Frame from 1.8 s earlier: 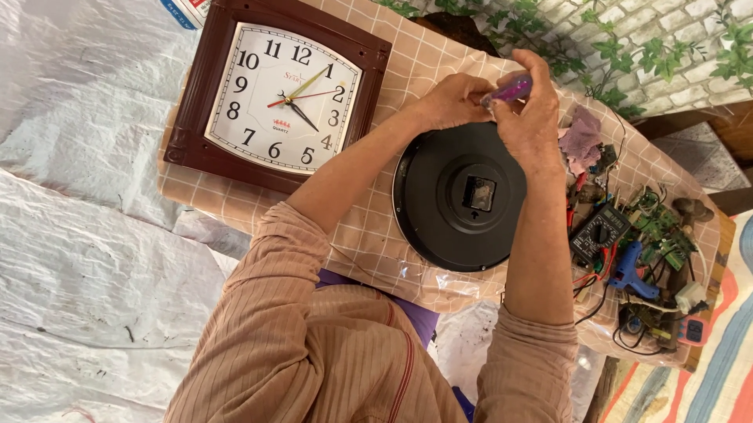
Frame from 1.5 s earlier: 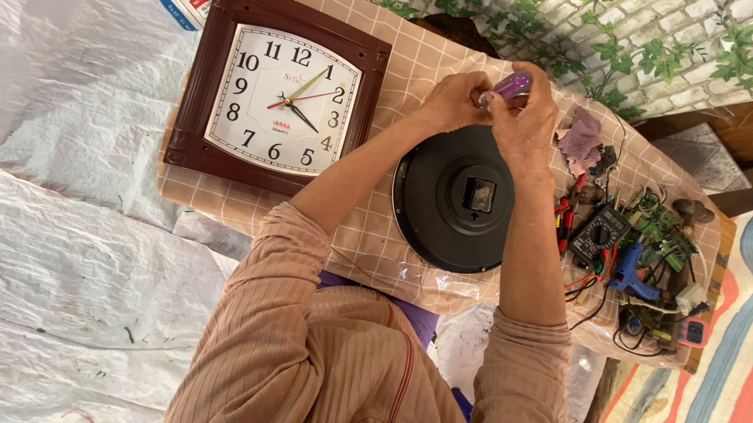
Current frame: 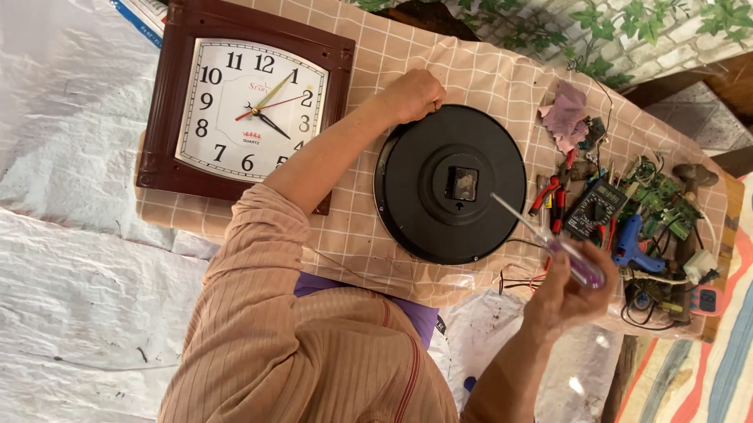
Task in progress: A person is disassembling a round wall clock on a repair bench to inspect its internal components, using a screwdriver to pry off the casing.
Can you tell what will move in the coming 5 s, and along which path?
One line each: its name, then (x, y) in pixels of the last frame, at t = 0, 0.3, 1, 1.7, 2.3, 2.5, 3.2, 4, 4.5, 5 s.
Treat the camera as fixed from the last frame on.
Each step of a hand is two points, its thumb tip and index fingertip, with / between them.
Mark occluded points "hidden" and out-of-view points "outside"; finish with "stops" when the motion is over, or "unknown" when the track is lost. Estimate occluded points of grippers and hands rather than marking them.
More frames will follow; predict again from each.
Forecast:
round black wall clock: (451, 183) (451, 183) (451, 183) (451, 183) (451, 183) (451, 183) (455, 183) (454, 180) (467, 158) (486, 138)
purple-handled screwdriver: (555, 246) (564, 274) (558, 298) (432, 239) (417, 228) (415, 224) (523, 217) (515, 231) (525, 222) (544, 205)
left hand: (426, 103)/(429, 113) (436, 100)/(429, 103) (348, 133)/(351, 141) (382, 200)/(397, 189) (406, 219)/(416, 204) (407, 211)/(415, 199) (381, 188)/(368, 156) (380, 163)/(374, 174) (396, 117)/(396, 127) (419, 87)/(423, 93)
right hand: (571, 255)/(588, 247) (580, 286)/(598, 280) (578, 318)/(589, 309) (433, 241)/(454, 228) (416, 222)/(433, 209) (413, 217)/(429, 206) (548, 189)/(556, 186) (519, 202)/(525, 199) (534, 190)/(535, 186) (549, 173)/(557, 169)

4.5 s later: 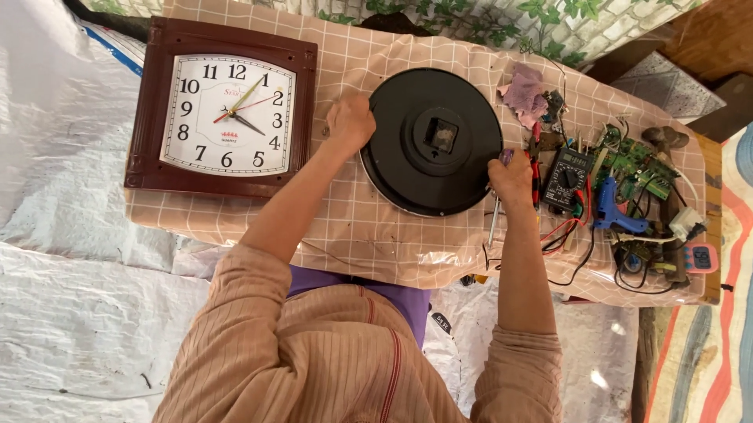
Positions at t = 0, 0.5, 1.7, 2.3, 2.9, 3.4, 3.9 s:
round black wall clock: (432, 142) (447, 123) stops
purple-handled screwdriver: (498, 197) (513, 179) (397, 63) (403, 66) stops
left hand: (361, 113)/(362, 122) (378, 83)/(384, 89) (395, 91)/(382, 80) (397, 92)/(407, 73) (402, 76)/(381, 69) (411, 76)/(397, 62) (414, 79)/(405, 67)
right hand: (500, 164)/(502, 162) (511, 147)/(520, 143) (392, 42)/(404, 30) (395, 58)/(404, 39) (391, 53)/(403, 32) (398, 54)/(403, 33) (401, 57)/(405, 43)

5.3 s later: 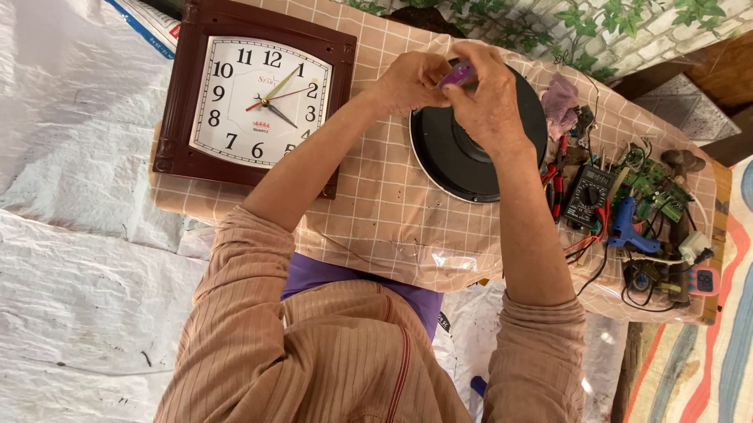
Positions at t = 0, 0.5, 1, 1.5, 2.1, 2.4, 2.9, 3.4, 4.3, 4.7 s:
left hand: (451, 101)/(453, 89) (450, 100)/(444, 83) (454, 90)/(451, 79) (463, 88)/(457, 75) (457, 85)/(453, 80) (451, 97)/(459, 78) (454, 93)/(456, 83) (446, 94)/(442, 88) (450, 104)/(451, 95) (446, 113)/(445, 103)
right hand: (449, 87)/(451, 52) (455, 68)/(464, 57) (466, 57)/(471, 42) (467, 57)/(471, 39) (463, 73)/(458, 43) (475, 75)/(462, 57) (467, 75)/(463, 48) (448, 79)/(462, 42) (449, 89)/(459, 49) (458, 101)/(455, 78)

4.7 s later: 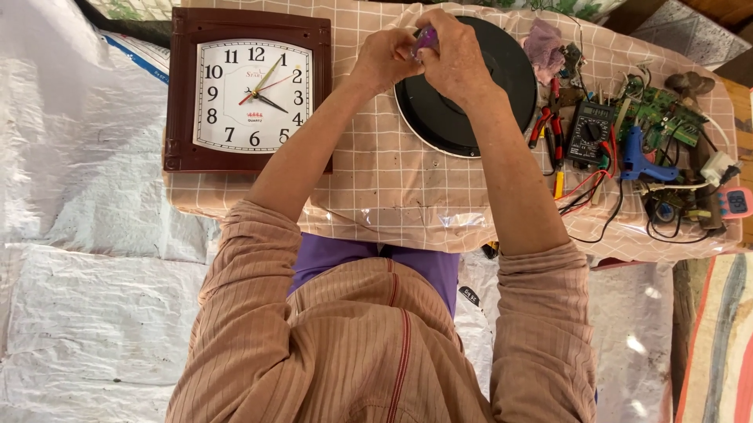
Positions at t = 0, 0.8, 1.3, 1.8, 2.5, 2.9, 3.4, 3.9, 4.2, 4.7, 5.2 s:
purple-handled screwdriver: (420, 47) (418, 47) (413, 56) (455, 58) (457, 60) (457, 60) (458, 60) (486, 85) (509, 115) (506, 142) (523, 148)
left hand: (420, 68)/(417, 58) (426, 68)/(419, 52) (425, 76)/(414, 54) (399, 80)/(400, 79) (401, 81)/(396, 80) (388, 76)/(396, 85) (381, 77)/(386, 73) (346, 103)/(349, 101) (344, 104)/(345, 103) (336, 110)/(342, 93) (346, 111)/(352, 109)
right hand: (427, 50)/(418, 27) (425, 45)/(428, 35) (426, 54)/(416, 40) (464, 47)/(465, 28) (463, 49)/(465, 29) (462, 50)/(465, 32) (464, 52)/(465, 34) (497, 71)/(502, 55) (527, 105)/(532, 90) (522, 140)/(531, 122) (532, 146)/(551, 129)

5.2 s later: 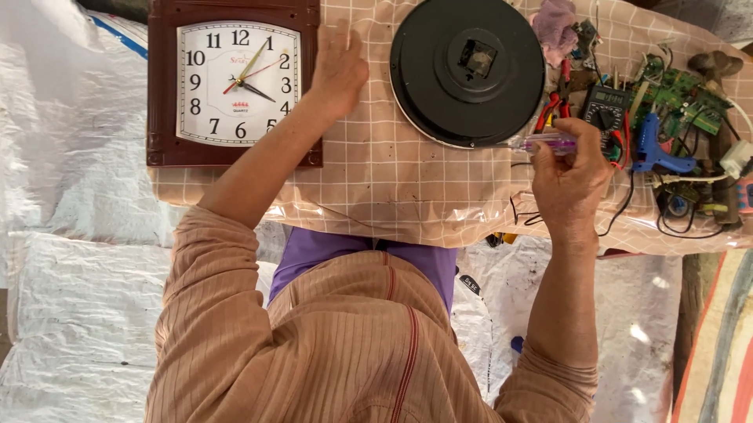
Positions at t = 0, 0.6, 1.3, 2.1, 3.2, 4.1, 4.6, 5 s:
purple-handled screwdriver: (526, 143) (516, 130) (514, 125) (513, 114) (519, 100) (516, 102) stops
left hand: (339, 98)/(345, 96) (499, 146)/(508, 136) (502, 138)/(502, 138) (504, 134)/(521, 92) (522, 118)/(526, 103) (525, 123)/(532, 98) (525, 125)/(528, 106) (518, 127)/(513, 106)
right hand: (536, 141)/(558, 123) (534, 127)/(548, 109) (528, 117)/(541, 100) (521, 104)/(531, 81) (526, 95)/(527, 62) (528, 91)/(526, 78) (524, 90)/(525, 83) (514, 94)/(526, 85)

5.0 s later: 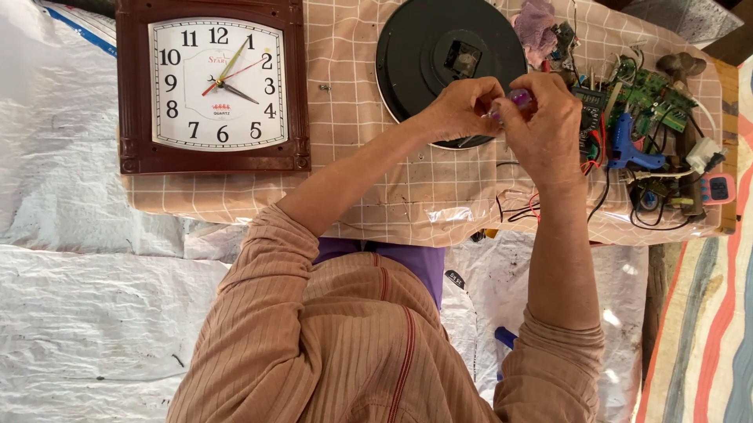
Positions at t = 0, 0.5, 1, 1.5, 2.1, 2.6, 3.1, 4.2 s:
left hand: (505, 132)/(500, 111) (500, 134)/(504, 115) (500, 128)/(510, 110) (495, 132)/(497, 126) (497, 133)/(497, 118) (506, 135)/(501, 118) (508, 131)/(514, 113) (494, 138)/(489, 123)
right hand: (501, 101)/(514, 93) (511, 104)/(508, 89) (517, 108)/(507, 82) (505, 111)/(496, 82) (495, 109)/(510, 88) (495, 113)/(507, 90) (510, 107)/(510, 85) (491, 115)/(504, 86)

